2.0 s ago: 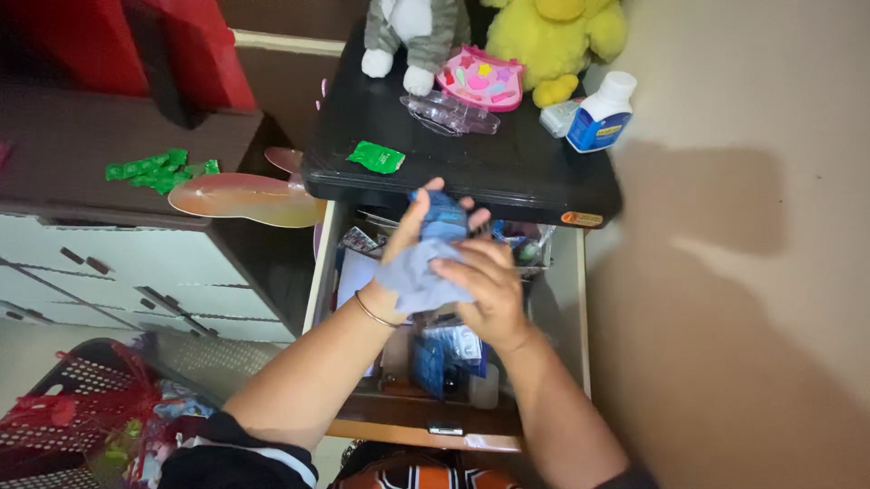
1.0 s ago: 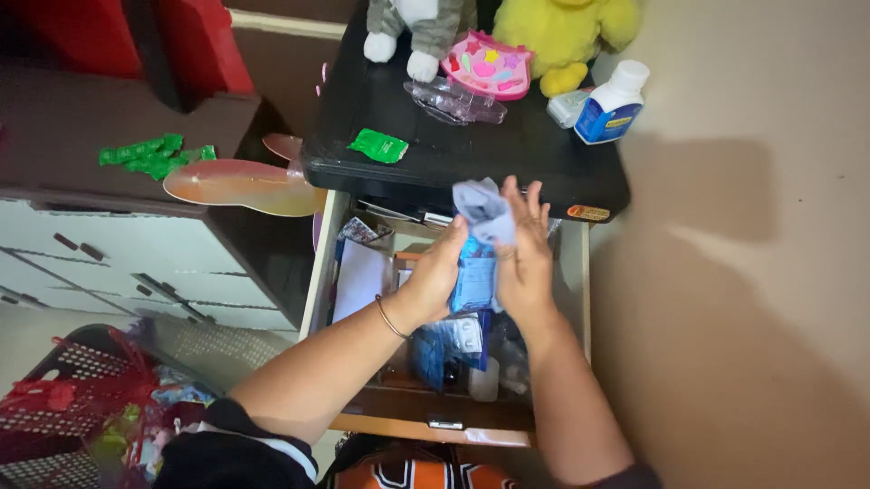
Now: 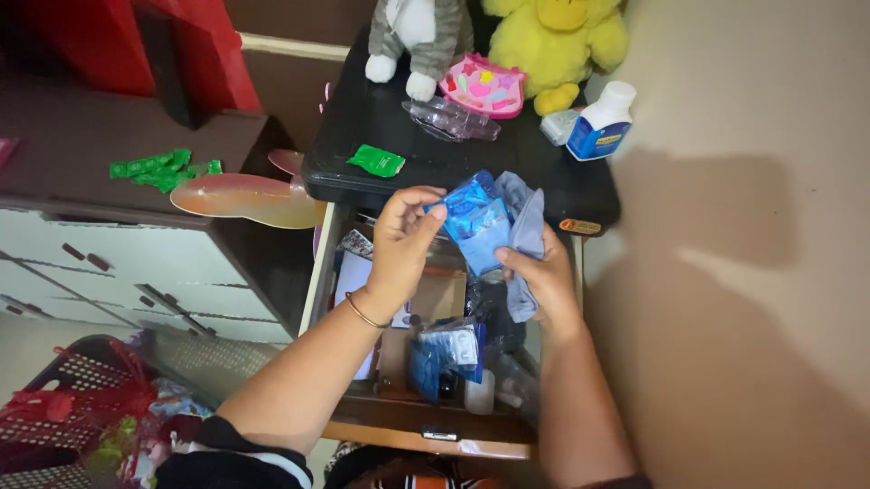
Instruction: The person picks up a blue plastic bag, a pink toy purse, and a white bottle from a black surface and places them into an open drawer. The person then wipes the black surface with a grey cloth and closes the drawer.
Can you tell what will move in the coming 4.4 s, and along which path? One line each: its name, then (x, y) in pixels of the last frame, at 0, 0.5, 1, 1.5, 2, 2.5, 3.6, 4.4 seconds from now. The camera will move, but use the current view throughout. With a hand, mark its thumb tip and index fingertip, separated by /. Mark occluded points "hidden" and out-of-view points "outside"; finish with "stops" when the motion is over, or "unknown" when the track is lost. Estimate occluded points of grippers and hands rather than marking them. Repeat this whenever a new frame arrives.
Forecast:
blue plastic bag: (476, 224) (486, 222) (500, 232) (489, 229) (486, 230) (485, 230) (447, 224) (493, 265)
grey cloth: (523, 238) (541, 227) (559, 221) (554, 221) (549, 220) (547, 222) (501, 238) (526, 197)
left hand: (444, 210)/(436, 200) (448, 214)/(442, 212) (462, 236)/(463, 229) (454, 225)/(449, 216) (457, 223)/(454, 218) (458, 223)/(458, 217) (438, 203)/(457, 194) (477, 251)/(514, 228)
right hand: (493, 252)/(513, 229) (515, 234)/(534, 218) (533, 229)/(552, 222) (521, 233)/(547, 227) (517, 230)/(542, 225) (511, 231)/(538, 222) (475, 253)/(493, 246) (527, 238)/(528, 196)

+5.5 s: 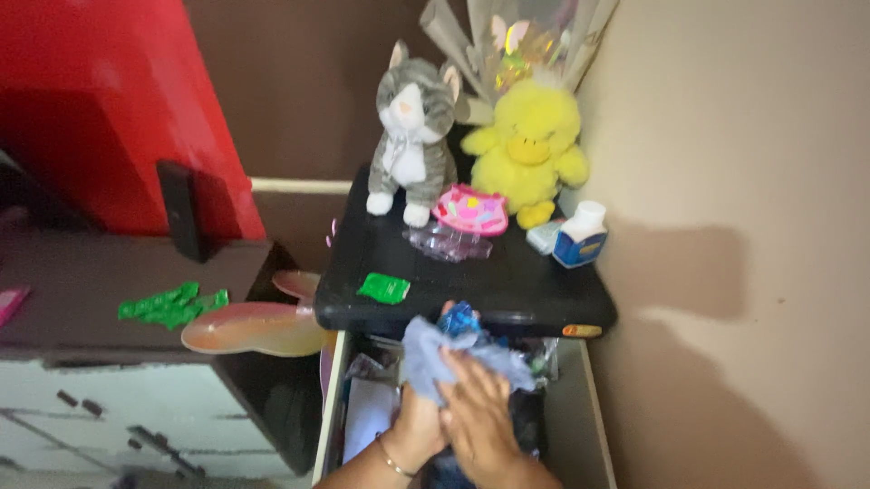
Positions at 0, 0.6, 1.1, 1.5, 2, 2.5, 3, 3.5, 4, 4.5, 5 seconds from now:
blue plastic bag: (459, 326) (466, 383) (459, 380) (479, 371) (476, 392) (470, 409) (472, 432) (465, 437) stops
grey cloth: (449, 357) (483, 361) (467, 349) (535, 333) (499, 343) (549, 328) (540, 325) (558, 322) (556, 325) (555, 322) (569, 326)
pink toy purse: (469, 213) (469, 213) (469, 213) (469, 213) (469, 213) (469, 213) (469, 213) (469, 213) (469, 213) (479, 238) (519, 289)
left hand: (455, 362)/(479, 357) (442, 353)/(458, 351) (483, 404)/(499, 367) (480, 357)/(495, 342) (470, 352)/(493, 357) (471, 417)/(467, 405) (472, 422)/(491, 405) (479, 386)/(496, 380) (471, 291)/(480, 271) (445, 261)/(454, 254) (524, 340)/(536, 338)
right hand: (444, 413)/(432, 383) (484, 379)/(477, 364) (481, 402)/(461, 360) (543, 360)/(545, 336) (517, 362)/(502, 334) (559, 344)/(555, 317) (550, 343)/(545, 315) (565, 338)/(575, 307) (559, 336)/(567, 305) (559, 340)/(565, 306) (575, 323)/(573, 314)

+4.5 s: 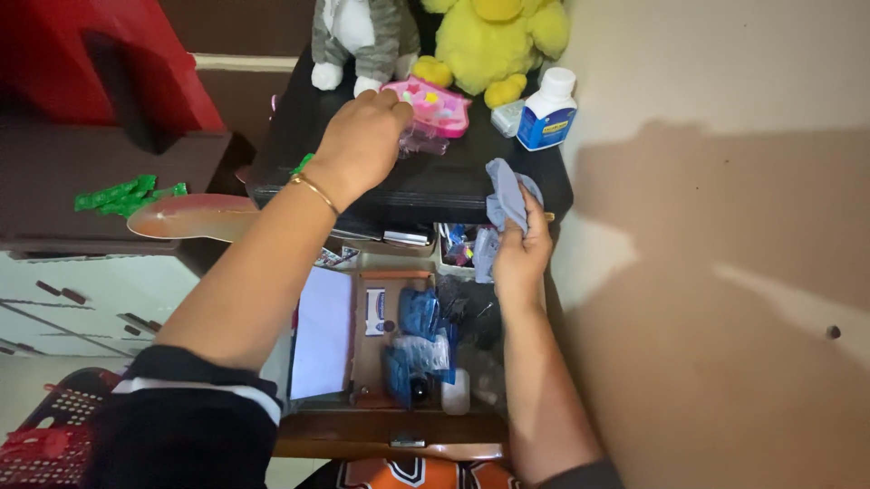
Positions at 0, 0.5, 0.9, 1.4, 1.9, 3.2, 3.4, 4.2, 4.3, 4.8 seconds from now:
grey cloth: (506, 204) (515, 205) (529, 211) (489, 203) (481, 206) (476, 240) (461, 246) (458, 252) (463, 251) (469, 245)
pink toy purse: (428, 109) (455, 160) (446, 176) (391, 209) (382, 218) (379, 212) (376, 210) (392, 211) (402, 212) (404, 224)
left hand: (389, 134)/(398, 126) (457, 215)/(469, 212) (400, 250)/(393, 263) (337, 203)/(390, 197) (349, 220)/(372, 191) (302, 194)/(357, 177) (306, 196)/(359, 181) (371, 275)/(382, 187) (397, 280)/(379, 190) (392, 258)/(393, 206)
right hand: (509, 222)/(517, 185) (519, 200)/(522, 193) (510, 211)/(522, 196) (474, 235)/(479, 213) (475, 239)/(469, 223) (447, 260)/(448, 264) (426, 282)/(431, 276) (433, 255)/(449, 245) (435, 256)/(452, 242) (450, 256)/(462, 235)

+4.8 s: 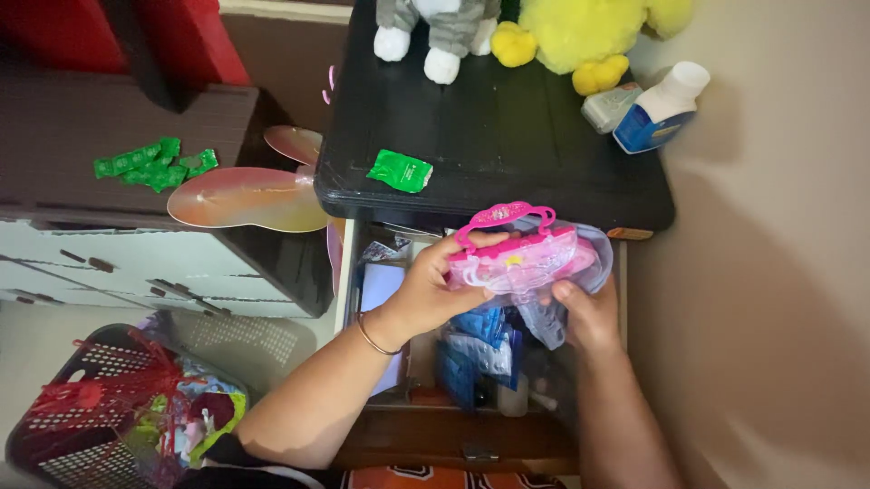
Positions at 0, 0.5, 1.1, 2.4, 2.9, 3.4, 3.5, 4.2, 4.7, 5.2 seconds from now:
grey cloth: (571, 272) (572, 264) (486, 277) (612, 246) (609, 236) (614, 228) (626, 245) (615, 228) (528, 262) (573, 242)
pink toy purse: (519, 261) (512, 260) (522, 223) (539, 259) (539, 250) (540, 241) (548, 259) (534, 256) (568, 223) (518, 253)
left hand: (499, 294)/(501, 234) (468, 235)/(482, 231) (481, 246)/(492, 218) outside outside outside outside/(629, 463) (519, 235)/(537, 222) (501, 232)/(536, 216) (522, 249)/(536, 227)
right hand: (552, 285)/(559, 256) (541, 283)/(553, 259) (484, 315)/(492, 308) (587, 247)/(601, 222) (580, 239)/(611, 212) (577, 236)/(607, 214) (580, 231)/(615, 205) (567, 260)/(615, 232) (525, 294)/(527, 269) (555, 281)/(552, 244)

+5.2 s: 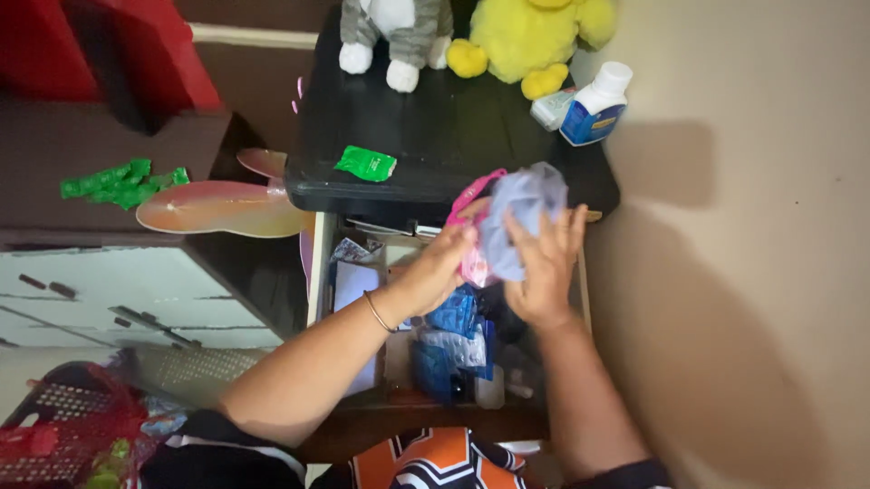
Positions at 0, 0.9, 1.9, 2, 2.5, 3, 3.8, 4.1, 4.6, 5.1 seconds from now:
grey cloth: (522, 215) (576, 215) (540, 278) (555, 265) (522, 291) (456, 250) (562, 233) (559, 233) (564, 248) (582, 237)
pink toy purse: (474, 231) (505, 242) (507, 239) (505, 239) (493, 222) (494, 197) (501, 254) (494, 253) (497, 261) (499, 249)
left hand: (477, 225)/(490, 207) (477, 230)/(486, 211) (454, 229)/(455, 215) (454, 228)/(455, 213) (441, 217)/(443, 206) (429, 209)/(442, 205) (464, 236)/(477, 234) (453, 231)/(469, 231) (464, 234)/(471, 236) (443, 208)/(458, 223)
right hand: (509, 254)/(503, 217) (559, 222)/(566, 211) (595, 225)/(545, 205) (609, 221)/(552, 198) (548, 232)/(541, 231) (454, 300)/(445, 260) (563, 206)/(544, 211) (517, 249)/(536, 239) (578, 225)/(551, 236) (612, 218)/(588, 195)

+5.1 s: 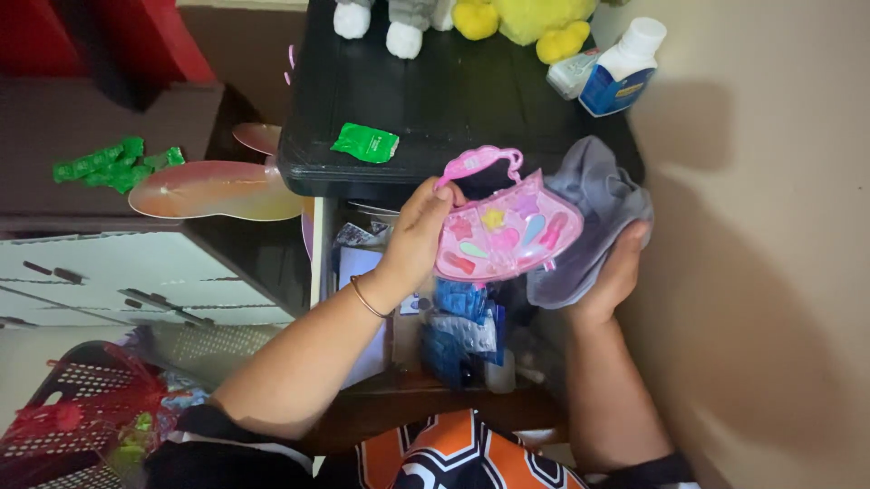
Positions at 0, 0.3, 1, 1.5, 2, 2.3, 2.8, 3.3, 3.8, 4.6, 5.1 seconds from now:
grey cloth: (598, 217) (584, 217) (582, 217) (584, 221) (578, 221) (575, 216) (573, 215) (578, 216) (596, 208) (612, 204) (609, 204)
pink toy purse: (507, 231) (498, 230) (499, 235) (503, 240) (501, 240) (499, 238) (498, 235) (494, 231) (484, 239) (461, 275) (426, 276)
left hand: (446, 188)/(463, 204) (458, 192)/(467, 203) (461, 197)/(467, 210) (464, 201)/(473, 214) (460, 198)/(469, 212) (457, 197)/(467, 211) (448, 190)/(461, 207) (452, 197)/(457, 204) (455, 214)/(458, 214) (447, 246)/(457, 228) (428, 256)/(423, 244)
right hand: (632, 197)/(605, 170) (563, 236)/(565, 212) (540, 233)/(555, 207) (577, 215)/(575, 194) (572, 214)/(567, 191) (571, 222)/(550, 199) (559, 223)/(539, 202) (558, 199)/(548, 201) (586, 188)/(573, 200) (612, 185)/(599, 182) (606, 195)/(606, 183)

